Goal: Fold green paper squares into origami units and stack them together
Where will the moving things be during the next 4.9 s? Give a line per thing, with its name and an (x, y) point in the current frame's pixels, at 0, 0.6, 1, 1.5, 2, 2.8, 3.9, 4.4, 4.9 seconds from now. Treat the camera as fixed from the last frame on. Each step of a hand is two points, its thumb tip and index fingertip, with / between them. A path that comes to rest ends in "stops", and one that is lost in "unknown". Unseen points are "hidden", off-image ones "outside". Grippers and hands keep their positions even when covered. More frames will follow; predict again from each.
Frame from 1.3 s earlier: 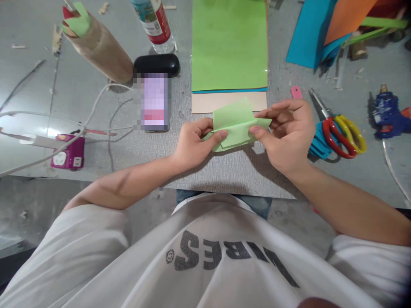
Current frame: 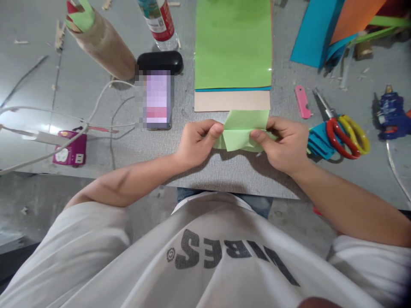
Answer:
light green folded paper unit: (243, 131) (243, 138) (245, 136) (243, 143) (244, 143) (241, 134) (239, 135) (239, 138) (241, 146)
left hand: (232, 130)/(221, 140) (241, 139)/(225, 145) (239, 148)/(234, 141) (238, 146)/(230, 152) (237, 143)/(230, 153) (241, 140)/(225, 142) (241, 135)/(229, 141) (242, 139)/(227, 145) (244, 148)/(223, 150)
right hand: (247, 131)/(254, 139) (234, 149)/(242, 135) (239, 140)/(243, 132) (230, 150)/(244, 148) (233, 145)/(240, 137) (241, 135)/(244, 128) (240, 130)/(245, 131) (239, 134)/(245, 135) (232, 144)/(241, 144)

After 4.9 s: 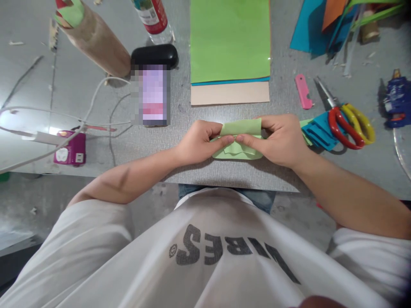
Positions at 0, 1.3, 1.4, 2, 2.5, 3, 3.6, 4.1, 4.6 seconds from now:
light green folded paper unit: (239, 139) (237, 135) (237, 135) (237, 125) (237, 121) (240, 124) (242, 130) (241, 130) (243, 137)
left hand: (242, 142)/(221, 145) (235, 132)/(215, 141) (235, 131)/(213, 141) (232, 136)/(231, 126) (235, 125)/(226, 122) (235, 127)/(228, 128) (235, 129)/(226, 124) (237, 133)/(228, 128) (224, 126)/(224, 131)
right hand: (230, 138)/(239, 138) (236, 139)/(238, 136) (238, 138)/(241, 136) (238, 128)/(244, 129) (244, 124)/(255, 102) (236, 125)/(250, 128) (241, 135)/(249, 126) (239, 130)/(244, 124) (249, 119)/(256, 126)

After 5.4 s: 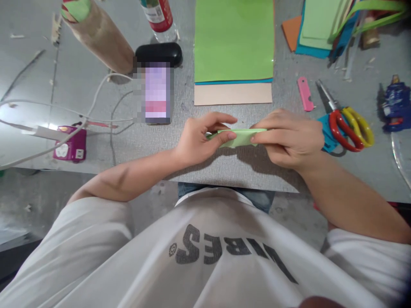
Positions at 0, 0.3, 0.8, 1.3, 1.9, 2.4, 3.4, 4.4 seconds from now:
light green folded paper unit: (242, 137) (242, 137) (242, 139) (245, 132) (246, 124) (246, 121) (251, 114) (245, 122)
left hand: (242, 137)/(232, 127) (239, 135)/(234, 139) (238, 146)/(238, 143) (231, 129)/(230, 130) (237, 128)/(220, 129) (239, 126)/(221, 128) (233, 122)/(229, 119) (230, 134)/(226, 130)
right hand: (247, 145)/(247, 145) (245, 146)/(249, 144) (243, 140)/(244, 139) (257, 122)/(255, 130) (249, 117)/(259, 112) (243, 123)/(261, 125) (250, 118)/(267, 122) (246, 125)/(250, 122)

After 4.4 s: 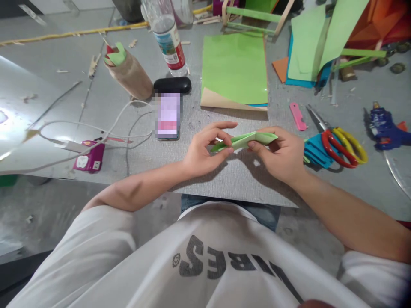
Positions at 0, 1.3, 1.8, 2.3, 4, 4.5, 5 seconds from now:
light green folded paper unit: (245, 139) (234, 146) (233, 147) (235, 152) (247, 140) (241, 147) (244, 139)
left hand: (232, 150)/(228, 147) (241, 170)/(230, 156) (240, 164)/(225, 159) (241, 165)/(224, 160) (236, 144)/(226, 150) (236, 150)/(229, 146) (226, 125)/(231, 131)
right hand: (246, 142)/(250, 140) (242, 151)/(240, 151) (241, 149)/(242, 150) (241, 150)/(242, 148) (264, 146)/(263, 125) (243, 157)/(242, 151) (251, 156)/(239, 139)

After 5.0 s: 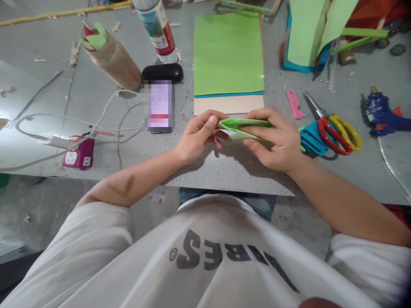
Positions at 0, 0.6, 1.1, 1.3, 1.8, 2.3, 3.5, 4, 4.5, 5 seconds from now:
light green folded paper unit: (239, 128) (239, 137) (240, 137) (242, 134) (240, 134) (243, 136) (241, 140) (237, 134) (233, 149) (232, 146)
left hand: (220, 114)/(226, 121) (236, 132)/(229, 130) (233, 134)/(218, 132) (233, 136)/(221, 134) (235, 139)/(233, 136) (232, 143)/(234, 139) (231, 133)/(225, 138) (231, 126)/(219, 131) (234, 149)/(225, 150) (232, 146)/(223, 148)
right hand: (246, 145)/(234, 129) (238, 140)/(233, 129) (229, 153)/(237, 135) (234, 145)/(237, 140) (242, 140)/(238, 135) (237, 141)/(235, 142) (236, 140)/(238, 131) (239, 128)/(244, 124) (233, 133)/(239, 138) (232, 134)/(238, 137)

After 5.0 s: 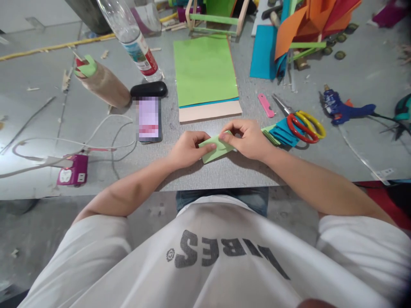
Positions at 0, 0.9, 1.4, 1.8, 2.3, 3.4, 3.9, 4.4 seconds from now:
light green folded paper unit: (216, 147) (219, 137) (219, 136) (219, 135) (219, 135) (219, 134) (219, 133) (212, 124)
stack of blue and green folded units: (281, 134) (281, 134) (281, 134) (281, 134) (281, 134) (262, 129) (259, 130) (249, 120)
red and yellow handled scissors: (298, 121) (298, 121) (298, 121) (292, 117) (296, 120) (279, 104) stops
left hand: (217, 147)/(210, 150) (214, 139)/(208, 144) (214, 138)/(208, 143) (213, 137)/(208, 142) (211, 137)/(209, 143) (212, 137)/(208, 143) (212, 135)/(207, 142) (207, 126)/(202, 132)
right hand: (214, 136)/(221, 138) (260, 131)/(256, 123) (285, 137)/(274, 131) (283, 137)/(271, 129) (297, 139)/(281, 119) (273, 139)/(280, 135) (274, 137)/(279, 135) (262, 127)/(257, 108)

